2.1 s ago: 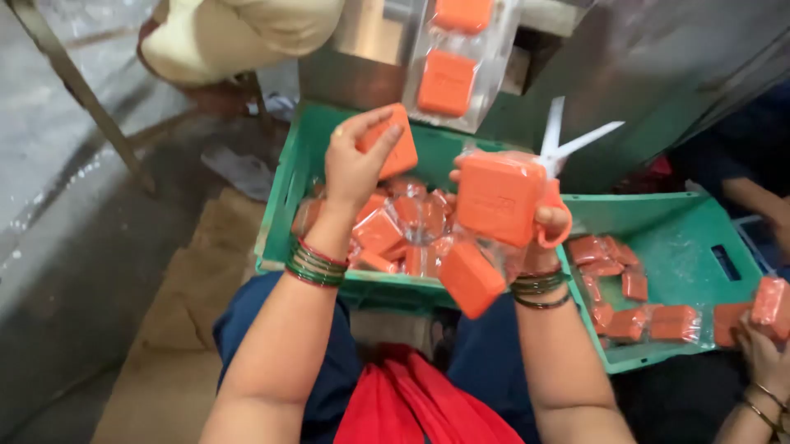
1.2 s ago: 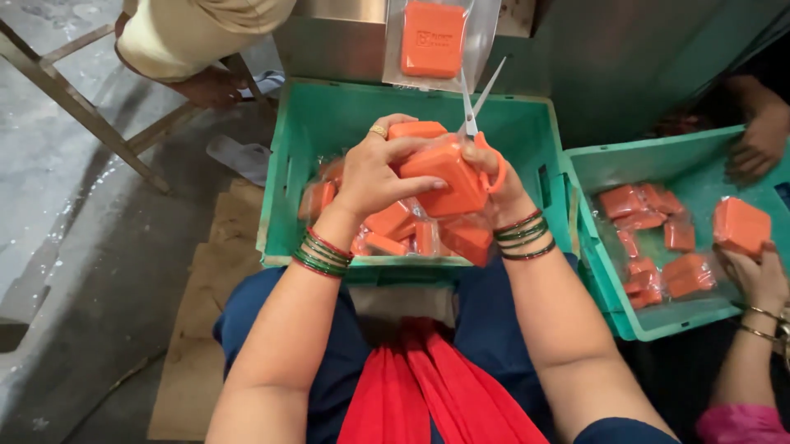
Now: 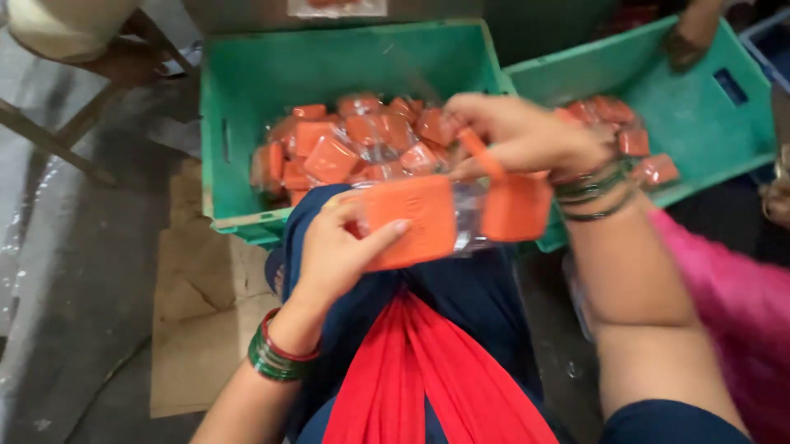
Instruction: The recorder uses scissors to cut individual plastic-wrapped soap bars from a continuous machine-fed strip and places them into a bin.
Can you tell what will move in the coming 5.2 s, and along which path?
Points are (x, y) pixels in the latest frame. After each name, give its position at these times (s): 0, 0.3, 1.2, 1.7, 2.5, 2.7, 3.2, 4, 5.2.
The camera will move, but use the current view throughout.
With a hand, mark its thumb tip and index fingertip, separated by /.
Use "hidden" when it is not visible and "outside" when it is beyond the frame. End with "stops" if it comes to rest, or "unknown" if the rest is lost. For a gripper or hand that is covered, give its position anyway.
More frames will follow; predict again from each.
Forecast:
orange-handled scissors: (459, 131) (519, 188) (442, 294) (437, 284) (428, 274) (427, 273) (434, 261) (449, 190) (421, 209)
bare orange soap bar: (329, 206) (346, 270) (349, 265) (352, 268) (344, 282) (340, 283) hidden hidden (319, 238)
orange soap bar: (405, 222) (362, 234) (366, 226) (368, 229) (365, 243) (363, 243) (333, 252) (344, 264) (362, 263)
orange soap bar: (516, 207) (459, 216) (461, 217) (464, 217) (462, 226) (462, 225) (450, 242) stops
clear plastic wrapper: (410, 222) (367, 232) (370, 224) (372, 226) (369, 240) (367, 240) (344, 250) (357, 264) (364, 265)
clear plastic wrapper: (509, 210) (451, 233) (454, 245) (456, 242) (459, 244) (458, 243) (409, 292) stops
left hand: (400, 229)/(381, 218) (356, 237)/(342, 236) (355, 225)/(341, 243) (359, 230)/(348, 245) (353, 242)/(350, 232) (347, 243)/(345, 236) (311, 249)/(321, 244) (312, 257)/(332, 231) (362, 257)/(334, 253)
right hand: (455, 176)/(448, 136) (490, 213)/(489, 193) (450, 295)/(427, 321) (448, 287)/(424, 310) (436, 272)/(413, 301) (430, 281)/(418, 304) (441, 274)/(426, 293) (404, 227)/(418, 210) (377, 237)/(397, 218)

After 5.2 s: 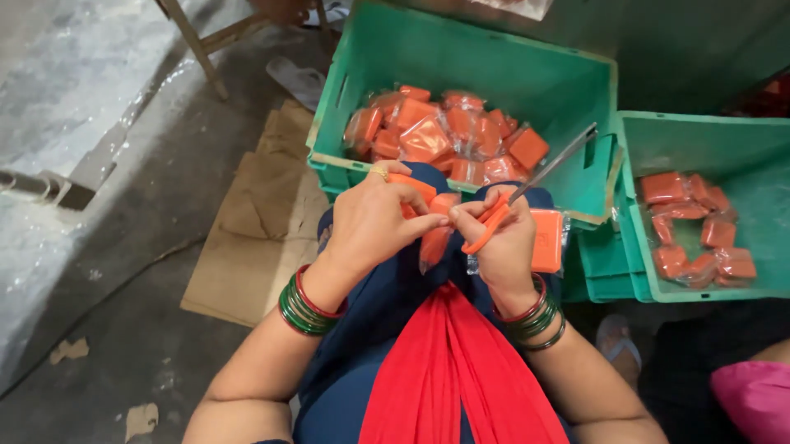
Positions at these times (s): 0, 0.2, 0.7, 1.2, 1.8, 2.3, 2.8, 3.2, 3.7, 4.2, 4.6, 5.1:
orange-handled scissors: (511, 201) (499, 202) (524, 204) (451, 256) (387, 246) (503, 164) (485, 191) (489, 194) (588, 195) (514, 157) (480, 189) (599, 213)
bare orange soap bar: (410, 192) (405, 202) (382, 214) (366, 218) (362, 226) (348, 224) (359, 215) (339, 188) (251, 159) (384, 196) (408, 210) (515, 194)
orange soap bar: (437, 231) (435, 232) (430, 227) (416, 230) (416, 255) (439, 202) (419, 211) (416, 211) (517, 199) (424, 182) (421, 198) (532, 190)
clear plastic wrapper: (437, 233) (437, 235) (439, 227) (417, 232) (425, 262) (444, 209) (433, 210) (389, 215) (199, 352) stops
left hand: (442, 224)/(416, 212) (427, 225)/(412, 219) (389, 219)/(378, 215) (374, 212)/(364, 212) (371, 209)/(368, 208) (358, 228)/(352, 207) (376, 203)/(377, 199) (333, 183)/(332, 181) (248, 168)/(218, 130) (366, 188)/(374, 164) (386, 177)/(403, 164) (491, 179)/(486, 143)
right hand: (459, 212)/(485, 202) (452, 214)/(477, 203) (477, 223)/(504, 206) (434, 238)/(438, 222) (413, 238)/(386, 227) (455, 209)/(482, 172) (443, 220)/(463, 187) (440, 222)/(465, 201) (545, 193)/(557, 190) (450, 172)/(484, 155) (425, 198)/(479, 161) (541, 210)/(578, 183)

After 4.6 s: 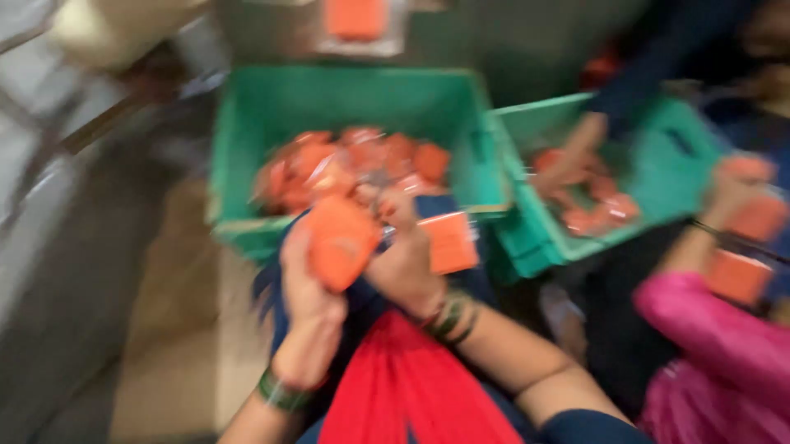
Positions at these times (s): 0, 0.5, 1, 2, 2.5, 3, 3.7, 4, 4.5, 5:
orange-handled scissors: (385, 216) (495, 203) (603, 221) (607, 242) (617, 243) (483, 222) (453, 230) (435, 239) (423, 248) (420, 283)
bare orange soap bar: (333, 254) (421, 210) (578, 209) (574, 222) (592, 213) hidden hidden hidden hidden hidden
orange soap bar: (342, 239) (433, 201) (579, 196) (577, 212) (595, 203) hidden hidden hidden hidden hidden
orange soap bar: (447, 243) (445, 245) (443, 247) (424, 257) (414, 263) (406, 256) (392, 265) (380, 274) (376, 278) (383, 269)
clear plastic wrapper: (444, 243) (439, 246) (433, 250) (418, 254) (409, 260) (404, 256) (394, 267) (383, 275) (378, 277) (384, 266)
left hand: (301, 231)/(316, 213) (393, 203)/(381, 173) (418, 259)/(387, 217) (391, 250)/(393, 253) (382, 254)/(385, 253) (368, 251)/(374, 255) (390, 253)/(376, 259) (383, 264)/(365, 272) (360, 280)/(351, 284) (365, 263)/(363, 267)
right hand: (340, 239)/(375, 192) (446, 216)/(471, 183) (587, 200)/(600, 198) (586, 218)/(597, 223) (610, 220)/(607, 221) (453, 246)/(468, 225) (413, 246)/(432, 230) (400, 258)/(417, 240) (394, 263)/(408, 247) (382, 300)/(411, 261)

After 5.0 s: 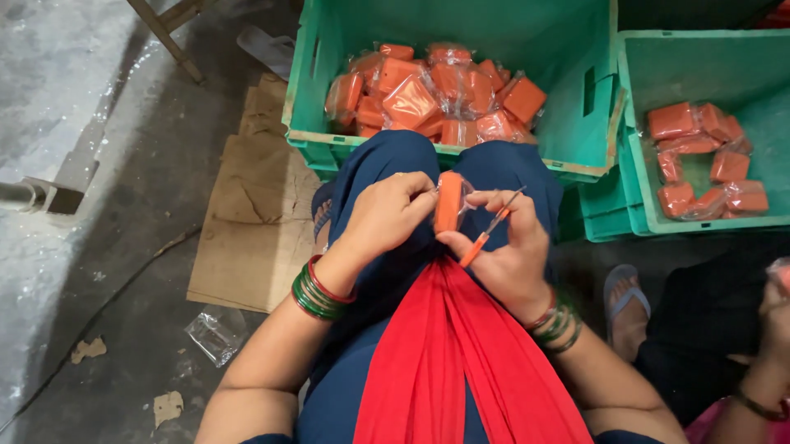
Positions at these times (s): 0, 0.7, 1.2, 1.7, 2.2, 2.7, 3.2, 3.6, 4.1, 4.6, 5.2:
orange-handled scissors: (490, 228) (516, 197) (588, 187) (556, 191) (590, 224) (700, 225) (741, 257) (757, 257) (739, 209) (676, 115) (598, 69)
orange soap bar: (448, 203) (454, 201) (533, 168) (483, 182) (532, 239) (663, 170) (762, 194) (780, 195) outside hidden hidden
clear plastic wrapper: (451, 201) (435, 188) (506, 182) (445, 185) (482, 269) (335, 132) hidden hidden hidden (274, 277) (274, 277)
clear plastic wrapper: hidden hidden hidden hidden hidden hidden hidden hidden hidden (430, 82) (420, 106)
left hand: (431, 193)/(426, 196) (407, 154)/(411, 169) (433, 216)/(431, 205) (471, 219)/(479, 177) (465, 263)/(483, 229) (310, 161)/(316, 142) (198, 169)/(213, 155) (218, 169)/(230, 159) (264, 155)/(271, 147) (443, 225)/(446, 221) (416, 121)/(423, 75)
right hand: (442, 236)/(486, 202) (470, 221)/(506, 188) (554, 197)/(559, 178) (506, 216)/(517, 173) (544, 252)/(569, 193) (676, 198)/(671, 190) (764, 229)/(756, 213) (780, 228)/(773, 209) (755, 184)/(736, 173) (625, 111)/(629, 97) (560, 75)/(564, 65)

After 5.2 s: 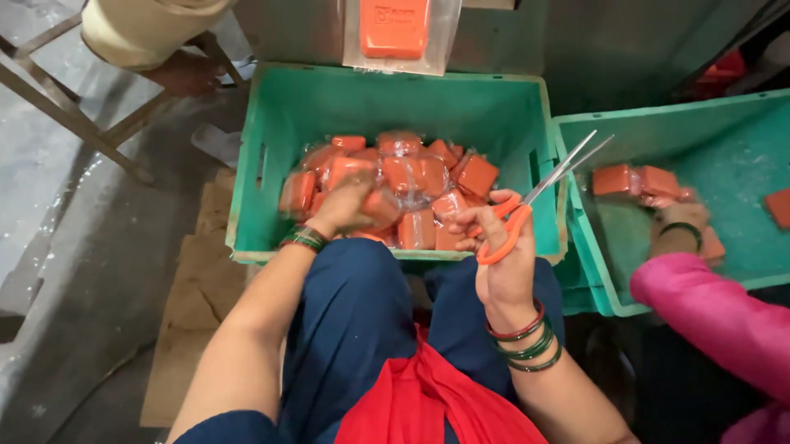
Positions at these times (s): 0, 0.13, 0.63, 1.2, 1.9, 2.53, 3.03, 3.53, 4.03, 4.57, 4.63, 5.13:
orange-handled scissors: (525, 205) (525, 202) (493, 221) (521, 214) (481, 261) (504, 319) (460, 321) (477, 324) (559, 294) (466, 328) (466, 330) (503, 326)
orange soap bar: (374, 207) (366, 187) (421, 179) (420, 192) (420, 256) (426, 314) (427, 325) (422, 331) (398, 299) (433, 301) (435, 302) (433, 324)
clear plastic wrapper: (374, 207) (366, 188) (415, 175) (423, 197) (414, 268) (421, 330) (425, 340) (426, 352) (471, 338) (487, 323) (482, 320) (461, 328)
left hand: (372, 221)/(375, 177) (375, 200)/(367, 165) (380, 174)/(395, 151) (371, 188)/(384, 175) (420, 260)/(405, 235) (401, 311)/(397, 306) (417, 327)/(408, 321) (414, 321)/(407, 320) (357, 279)/(363, 277) (406, 316)/(411, 312) (415, 330)/(418, 322) (389, 290)/(402, 283)
right hand: (488, 212)/(494, 197) (495, 208)/(495, 194) (433, 229)/(452, 187) (468, 208)/(492, 191) (436, 252)/(457, 237) (453, 311)/(481, 295) (439, 319)/(468, 293) (452, 320)/(473, 303) (525, 302)/(550, 289) (418, 337)/(457, 312) (423, 335)/(461, 312) (444, 344)/(481, 305)

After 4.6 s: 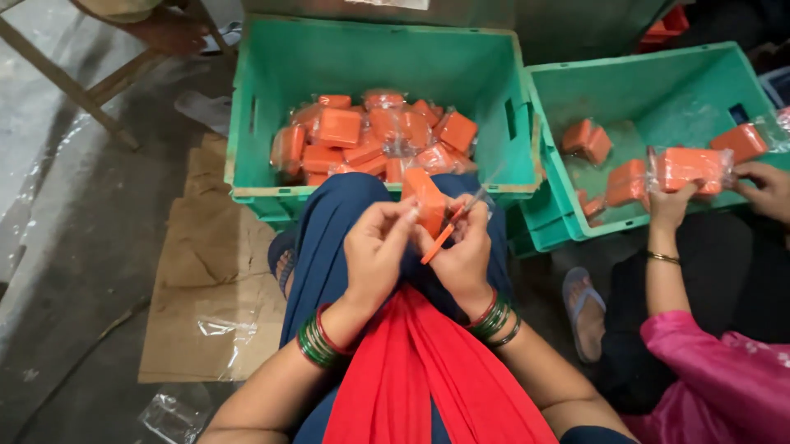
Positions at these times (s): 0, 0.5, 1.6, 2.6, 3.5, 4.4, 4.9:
orange-handled scissors: (454, 222) (487, 213) (518, 217) (615, 219) (654, 201) (656, 222) (648, 233)
orange soap bar: (425, 201) (423, 223) (403, 210) (578, 160) (639, 158) (644, 172) (636, 186)
wrapped orange soap bar: (338, 127) (338, 127) (338, 127) (338, 127) (350, 125) (409, 145) (414, 167)
clear plastic wrapper: (469, 207) (451, 218) (205, 353) hidden hidden hidden hidden
left hand: (409, 215)/(411, 211) (383, 186)/(394, 182) (374, 194)/(380, 162) (305, 116)/(287, 78) (344, 147)/(343, 112) (398, 125)/(402, 121) (418, 170)/(422, 148)
right hand: (415, 230)/(449, 206) (435, 235)/(467, 198) (465, 228)/(492, 187) (598, 190)/(602, 166) (646, 179)/(642, 165) (640, 191)/(641, 176) (625, 201)/(628, 192)

